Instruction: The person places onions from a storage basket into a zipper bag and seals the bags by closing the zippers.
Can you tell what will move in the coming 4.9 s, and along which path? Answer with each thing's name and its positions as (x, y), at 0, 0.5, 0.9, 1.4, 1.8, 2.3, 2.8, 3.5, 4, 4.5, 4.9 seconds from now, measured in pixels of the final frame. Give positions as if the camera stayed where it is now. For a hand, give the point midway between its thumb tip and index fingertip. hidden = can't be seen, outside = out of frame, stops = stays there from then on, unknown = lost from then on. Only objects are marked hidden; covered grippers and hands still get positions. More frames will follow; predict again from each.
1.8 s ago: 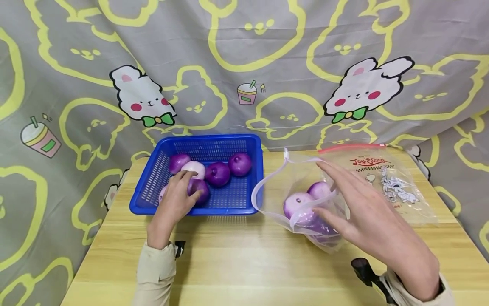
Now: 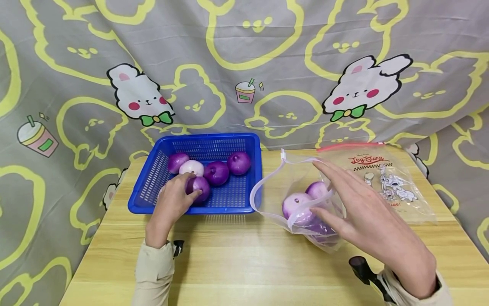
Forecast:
clear zipper bag with white slider: (300, 201) (300, 201) (300, 202) (301, 202) (300, 203) (303, 203) (305, 204) (302, 207) (303, 214) (301, 213) (303, 203)
large purple onion: (198, 189) (199, 186) (199, 184) (204, 180) (208, 179) (223, 180) (250, 177) (274, 189) (286, 196) (277, 206) (277, 208)
left hand: (197, 185) (197, 182) (198, 181) (202, 179) (208, 178) (221, 183) (247, 181) (270, 195) (285, 204) (289, 206) (277, 199)
right hand: (314, 188) (314, 189) (313, 188) (313, 188) (313, 189) (316, 187) (317, 191) (310, 194) (301, 201) (303, 199) (318, 190)

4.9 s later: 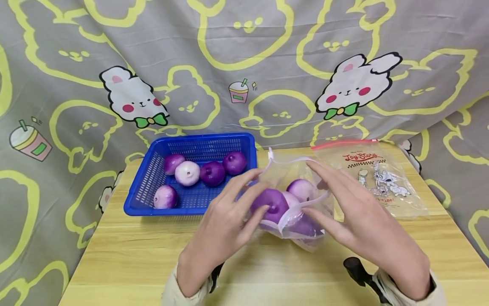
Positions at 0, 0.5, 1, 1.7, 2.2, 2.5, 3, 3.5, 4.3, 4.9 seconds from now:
large purple onion: (270, 207) (274, 201) (272, 206) (297, 218) (307, 216) (314, 219) (309, 225) stops
left hand: (270, 197) (250, 198) (255, 189) (250, 184) (248, 189) (249, 201) (247, 192) (239, 178) (223, 173) (216, 171)
right hand: (308, 188) (311, 183) (310, 192) (316, 185) (319, 184) (319, 187) (311, 190) stops

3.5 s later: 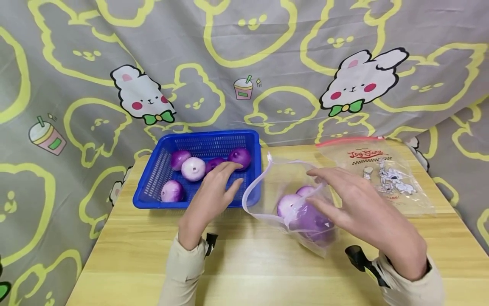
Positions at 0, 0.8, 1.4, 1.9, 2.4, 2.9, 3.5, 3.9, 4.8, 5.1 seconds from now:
dark purple onion: (215, 167) (221, 168) (220, 168) (220, 169) (219, 173) (219, 172) (218, 171) (219, 169) (223, 167) (226, 167)
left hand: (242, 174) (227, 169) (221, 167) (220, 170) (221, 173) (220, 172) (220, 171) (221, 169) (227, 168) (230, 168)

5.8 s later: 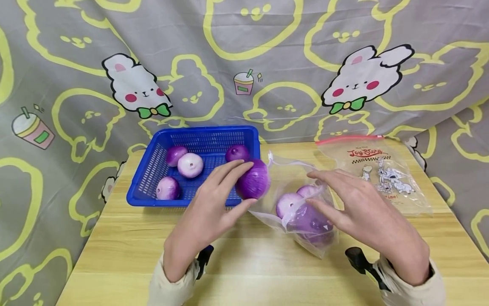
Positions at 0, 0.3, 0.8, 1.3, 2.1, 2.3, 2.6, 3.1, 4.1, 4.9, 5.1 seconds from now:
clear zipper bag with white slider: (294, 204) (294, 204) (295, 203) (299, 204) (298, 202) (300, 202) (301, 197) (298, 201) (292, 206) (296, 202) (296, 201)
large purple onion: (312, 219) (312, 219) (312, 219) (312, 219) (319, 217) (321, 217) (320, 215) (307, 223) (297, 221) (314, 219) (318, 218)
dark purple onion: (252, 179) (265, 188) (268, 191) (280, 206) (280, 206) (282, 206) (283, 205) (276, 210) (270, 214) (278, 202) (282, 203)
left hand: (255, 184) (268, 193) (271, 193) (269, 194) (254, 213) (256, 217) (261, 212) (268, 207) (253, 208) (212, 189) (200, 184)
right hand: (311, 187) (311, 187) (310, 187) (314, 185) (322, 179) (325, 177) (325, 175) (329, 171) (326, 200) (330, 191) (332, 191)

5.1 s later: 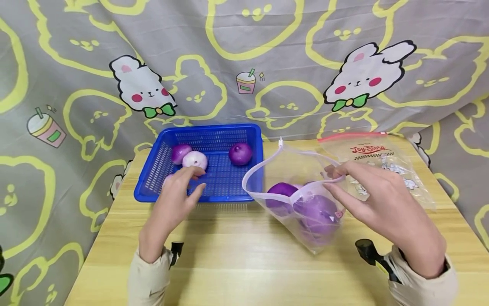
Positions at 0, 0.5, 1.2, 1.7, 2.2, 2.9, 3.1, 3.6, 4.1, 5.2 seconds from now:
clear zipper bag with white slider: (296, 196) (297, 201) (297, 205) (298, 207) (299, 207) (299, 206) (299, 207) (299, 206) (300, 206) (303, 213)
large purple onion: (318, 213) (327, 221) stops
dark purple onion: (283, 199) (290, 211) stops
purple and white onion: (174, 185) (174, 185) (177, 187) (178, 184) (182, 179) (188, 175) (191, 173) (207, 167) (231, 168) (279, 186)
left hand: (204, 181) (180, 176) (178, 182) (177, 178) (181, 172) (189, 167) (193, 165) (206, 163) (230, 167) (278, 189)
right hand: (331, 186) (328, 190) (328, 193) (328, 193) (330, 192) (330, 193) (329, 192) (328, 192) (328, 191) (312, 197)

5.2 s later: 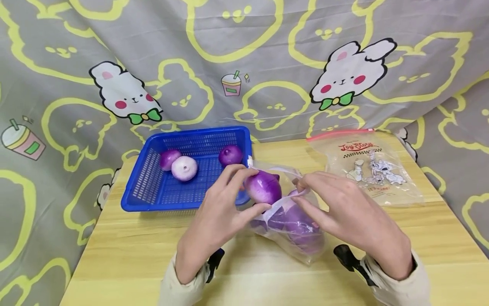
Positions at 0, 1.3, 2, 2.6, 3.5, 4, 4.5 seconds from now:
clear zipper bag with white slider: (289, 214) (289, 222) (304, 205) (306, 203) (292, 200) (306, 200) (307, 200)
large purple onion: (301, 222) (308, 227) (316, 206) (328, 200) (310, 201) stops
dark purple onion: (275, 219) (280, 246) (301, 222) (299, 204) (285, 198) hidden hidden
purple and white onion: (263, 188) (277, 205) (279, 198) (276, 210) (264, 211) hidden hidden
left hand: (264, 191) (252, 197) (251, 184) (241, 187) (234, 191) (237, 193) (238, 200)
right hand: (297, 197) (324, 191) (356, 221) (372, 173) (345, 154) (231, 192) (239, 197)

